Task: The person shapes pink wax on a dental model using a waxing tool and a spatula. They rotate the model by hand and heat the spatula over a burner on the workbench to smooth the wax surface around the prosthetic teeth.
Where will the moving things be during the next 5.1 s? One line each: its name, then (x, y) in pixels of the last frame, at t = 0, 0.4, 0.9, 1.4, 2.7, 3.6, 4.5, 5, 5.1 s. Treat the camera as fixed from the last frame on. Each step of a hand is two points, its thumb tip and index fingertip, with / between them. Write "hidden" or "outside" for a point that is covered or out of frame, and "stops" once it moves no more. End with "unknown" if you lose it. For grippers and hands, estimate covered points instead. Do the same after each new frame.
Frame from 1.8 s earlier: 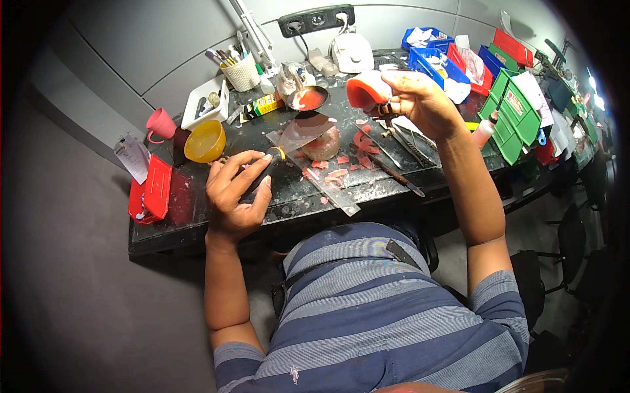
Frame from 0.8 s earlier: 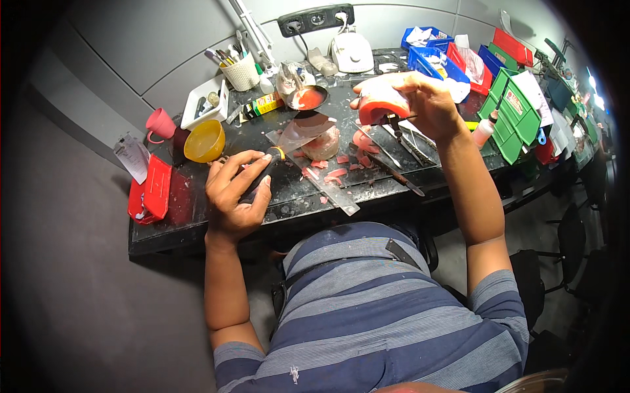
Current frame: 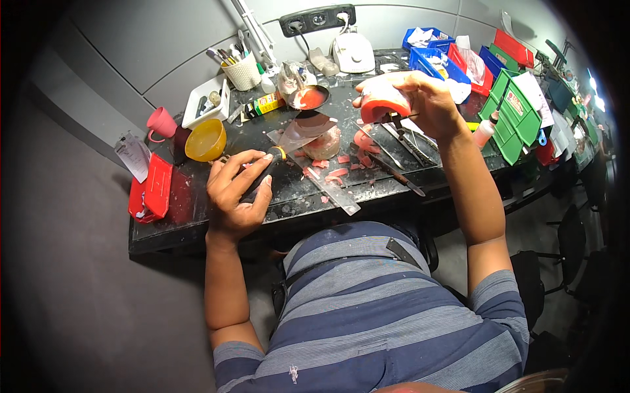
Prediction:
wide metal spatula with black and yellow handle: (282, 151) (272, 172) (278, 119) (277, 113) (274, 112) (265, 168) (278, 153) stops
dental model with pink wax rim on a metal articulator: (385, 102) (383, 99) (333, 69) (318, 74) (315, 75) (381, 76) (381, 82) (380, 87) (376, 87)
left hand: (265, 180)/(268, 159) (253, 206)/(257, 181) (260, 152)/(264, 127) (261, 144)/(266, 120) (260, 140)/(263, 119) (250, 200)/(251, 178) (262, 183)/(263, 163) stops
right hand: (400, 78)/(369, 85) (402, 77)/(372, 80) (334, 72)/(317, 43) (321, 74)/(295, 55) (311, 82)/(294, 58) (405, 65)/(369, 72) (408, 70)/(368, 73) (408, 72)/(371, 65) (404, 79)/(373, 61)

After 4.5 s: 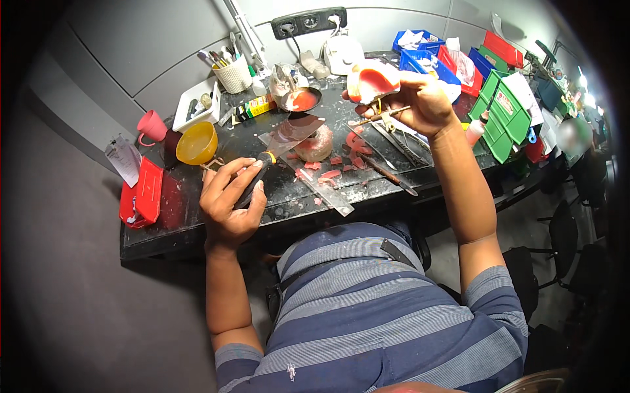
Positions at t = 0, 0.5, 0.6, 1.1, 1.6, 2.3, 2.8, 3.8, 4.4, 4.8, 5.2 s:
wide metal spatula with black and yellow handle: (272, 155) (272, 156) (272, 156) (272, 156) (272, 156) (274, 154) (275, 154) (273, 161) (268, 112) (271, 110) (271, 108)
dental model with pink wax rim on a metal articulator: (374, 84) (373, 89) (369, 89) (382, 69) (389, 61) (375, 68) (352, 77) (330, 81) (311, 64) stops
left hand: (255, 185)/(257, 165) (257, 186)/(259, 164) (257, 187)/(259, 164) (257, 185)/(257, 165) (257, 185)/(259, 163) (258, 184)/(262, 161) (255, 184)/(259, 162) (257, 191)/(262, 169) (251, 144)/(257, 121) (254, 139)/(258, 116) (254, 136)/(259, 113)
right hand: (400, 72)/(361, 75) (401, 73)/(365, 67) (398, 80)/(366, 63) (405, 61)/(375, 64) (411, 67)/(390, 62) (388, 68)/(369, 46) (359, 78)/(340, 56) (338, 87)/(314, 57) (318, 68)/(288, 49) (312, 70)/(284, 54) (317, 73)/(292, 52)

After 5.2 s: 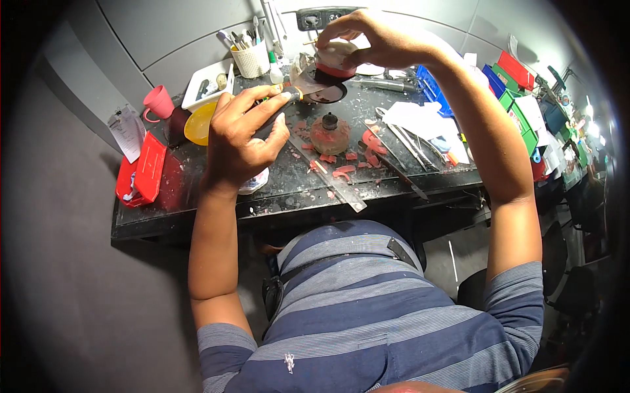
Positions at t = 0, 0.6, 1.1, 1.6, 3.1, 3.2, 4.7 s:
wide metal spatula with black and yellow handle: (298, 93) (300, 95) (299, 94) (293, 92) (290, 92) (292, 94) (248, 107)
dental model with pink wax rim on a metal articulator: (338, 59) (333, 59) (330, 61) (333, 64) (330, 60) (330, 61) (376, 57)
left hand: (276, 120)/(285, 97) (277, 120)/(287, 98) (276, 119)/(285, 98) (274, 117)/(282, 96) (270, 118)/(279, 98) (271, 118)/(279, 98) (232, 138)/(236, 116)
right hand: (346, 67)/(322, 43) (339, 66)/(318, 43) (338, 68)/(316, 46) (341, 71)/(317, 47) (335, 70)/(309, 49) (334, 69)/(308, 48) (386, 56)/(373, 41)

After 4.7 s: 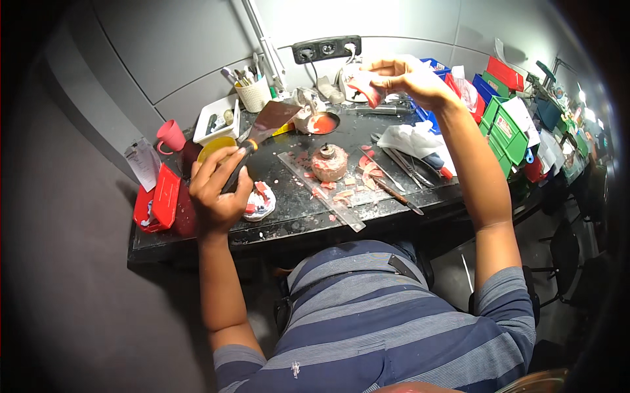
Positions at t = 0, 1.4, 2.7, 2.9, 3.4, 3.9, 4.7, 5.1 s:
wide metal spatula with black and yellow handle: (253, 143) (287, 177) (290, 173) (290, 173) (291, 173) (292, 172) (294, 186) (297, 135)
dental model with pink wax rim on a metal articulator: (365, 86) (394, 115) (392, 118) (390, 120) (390, 118) (390, 117) (391, 116) (344, 90)
left hand: (240, 171)/(243, 152) (273, 204)/(274, 185) (274, 199)/(277, 180) (274, 198)/(278, 180) (275, 197)/(278, 180) (276, 198)/(278, 180) (276, 214)/(282, 192) (279, 164)/(286, 142)
right hand: (373, 84)/(362, 71) (414, 107)/(387, 106) (410, 107)/(386, 108) (411, 108)/(389, 104) (408, 104)/(386, 96) (410, 105)/(387, 98) (407, 102)/(387, 95) (346, 88)/(333, 72)

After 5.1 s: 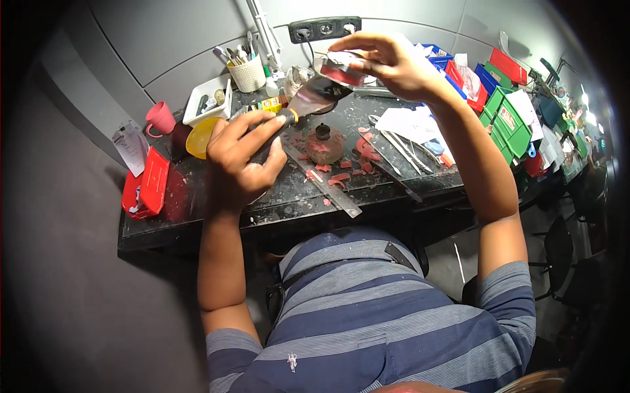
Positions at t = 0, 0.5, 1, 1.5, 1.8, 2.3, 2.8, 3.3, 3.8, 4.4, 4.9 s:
wide metal spatula with black and yellow handle: (292, 114) (291, 108) (291, 106) (293, 106) (293, 106) (291, 107) (267, 140) (286, 155) (287, 151) stops
dental model with pink wax rim on a metal articulator: (344, 69) (324, 75) (322, 75) (321, 74) (319, 74) (325, 75) (372, 65) (383, 99) (387, 100) stops
left hand: (272, 144)/(281, 121) (273, 135)/(279, 113) (274, 131)/(281, 109) (274, 130)/(280, 109) (274, 130)/(281, 110) (272, 133)/(279, 111) (248, 171)/(253, 147) (268, 184)/(273, 162) (269, 178)/(273, 158) stops
right hand: (347, 67)/(332, 50) (326, 77)/(312, 60) (328, 75)/(310, 59) (326, 75)/(309, 60) (321, 80)/(310, 64) (330, 75)/(311, 63) (383, 71)/(370, 56) (404, 89)/(381, 88) (410, 92)/(381, 92) (411, 92)/(381, 90) (413, 92)/(386, 95)

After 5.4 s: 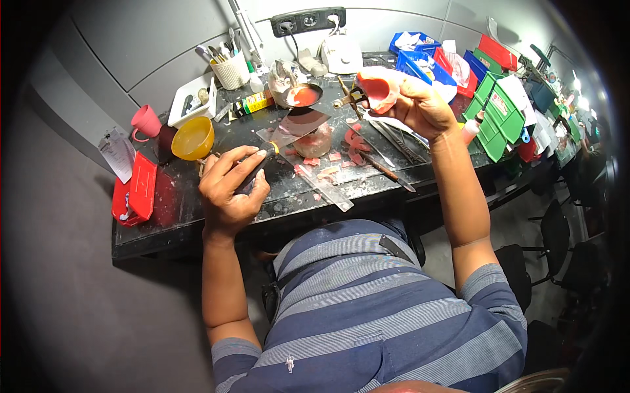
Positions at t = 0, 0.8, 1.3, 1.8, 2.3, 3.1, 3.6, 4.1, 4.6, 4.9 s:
wide metal spatula with black and yellow handle: (275, 146) (255, 157) (278, 108) (279, 102) (276, 100) (274, 99) (280, 102) (273, 102) (278, 101) (278, 103)
dental model with pink wax rim on a metal articulator: (377, 89) (377, 85) (320, 57) (308, 65) (311, 63) (310, 68) (308, 66) (311, 70) (307, 70) (307, 73)
left hand: (257, 175)/(261, 153) (236, 188)/(239, 164) (263, 135)/(267, 113) (266, 125)/(270, 107) (261, 125)/(265, 105) (258, 125)/(263, 104) (260, 127)/(265, 106) stops
right hand: (401, 81)/(367, 75) (399, 73)/(369, 68) (327, 53)/(309, 39) (308, 69)/(292, 53) (317, 60)/(296, 49) (313, 65)/(294, 53) (311, 66)/(294, 52) (315, 69)/(294, 54) (310, 74)/(292, 59) (314, 73)/(295, 60)

